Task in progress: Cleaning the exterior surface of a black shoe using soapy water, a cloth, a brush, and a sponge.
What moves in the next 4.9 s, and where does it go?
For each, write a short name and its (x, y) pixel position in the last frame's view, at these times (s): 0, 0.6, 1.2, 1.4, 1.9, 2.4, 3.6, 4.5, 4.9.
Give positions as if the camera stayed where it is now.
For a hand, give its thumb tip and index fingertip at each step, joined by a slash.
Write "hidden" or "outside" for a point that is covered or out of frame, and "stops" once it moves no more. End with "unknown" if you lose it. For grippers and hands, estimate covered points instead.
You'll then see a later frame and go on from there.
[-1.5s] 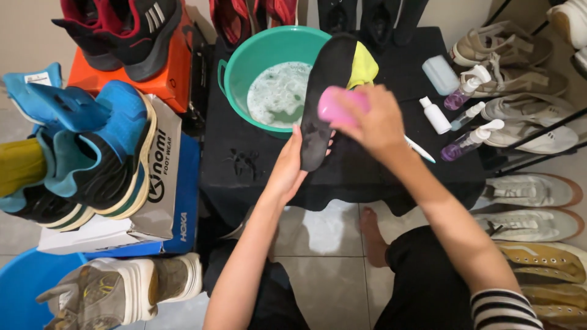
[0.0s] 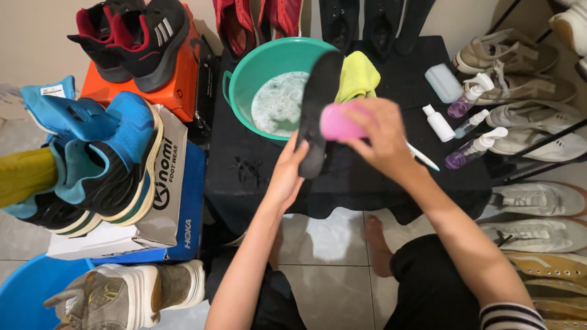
black shoe insole: (317, 112) (318, 145) (320, 137) (319, 134) (320, 129) (325, 104) (281, 94) (281, 114) (273, 97)
pink scrubbing brush: (346, 122) (341, 124) (335, 137) (378, 96) (414, 88) (367, 117) (298, 117) (309, 97) (304, 99)
left hand: (306, 144)/(305, 124) (293, 181)/(305, 137) (285, 179)/(298, 135) (285, 177)/(296, 135) (282, 171)/(291, 129) (296, 151)/(319, 129) (259, 138)/(260, 117) (276, 131)/(276, 119) (263, 127)/(261, 117)
right hand: (339, 139)/(343, 108) (334, 134)/(336, 116) (332, 147)/(318, 139) (369, 112)/(366, 82) (421, 85)/(424, 69) (380, 111)/(360, 109) (293, 134)/(293, 111) (303, 111)/(299, 88) (299, 112)/(295, 90)

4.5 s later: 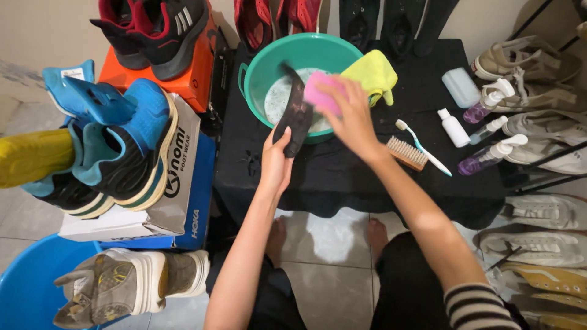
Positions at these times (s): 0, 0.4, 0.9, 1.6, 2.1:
black shoe insole: (295, 110) (288, 93) (295, 97) (296, 100) (296, 107)
left hand: (289, 127)/(290, 115) (276, 122)/(274, 111) (286, 122)/(284, 111) (290, 123)/(288, 110) (303, 122)/(294, 109)
right hand: (317, 108)/(315, 85) (313, 109)/(311, 87) (300, 98)/(331, 62) (306, 94)/(324, 68) (302, 95)/(323, 72)

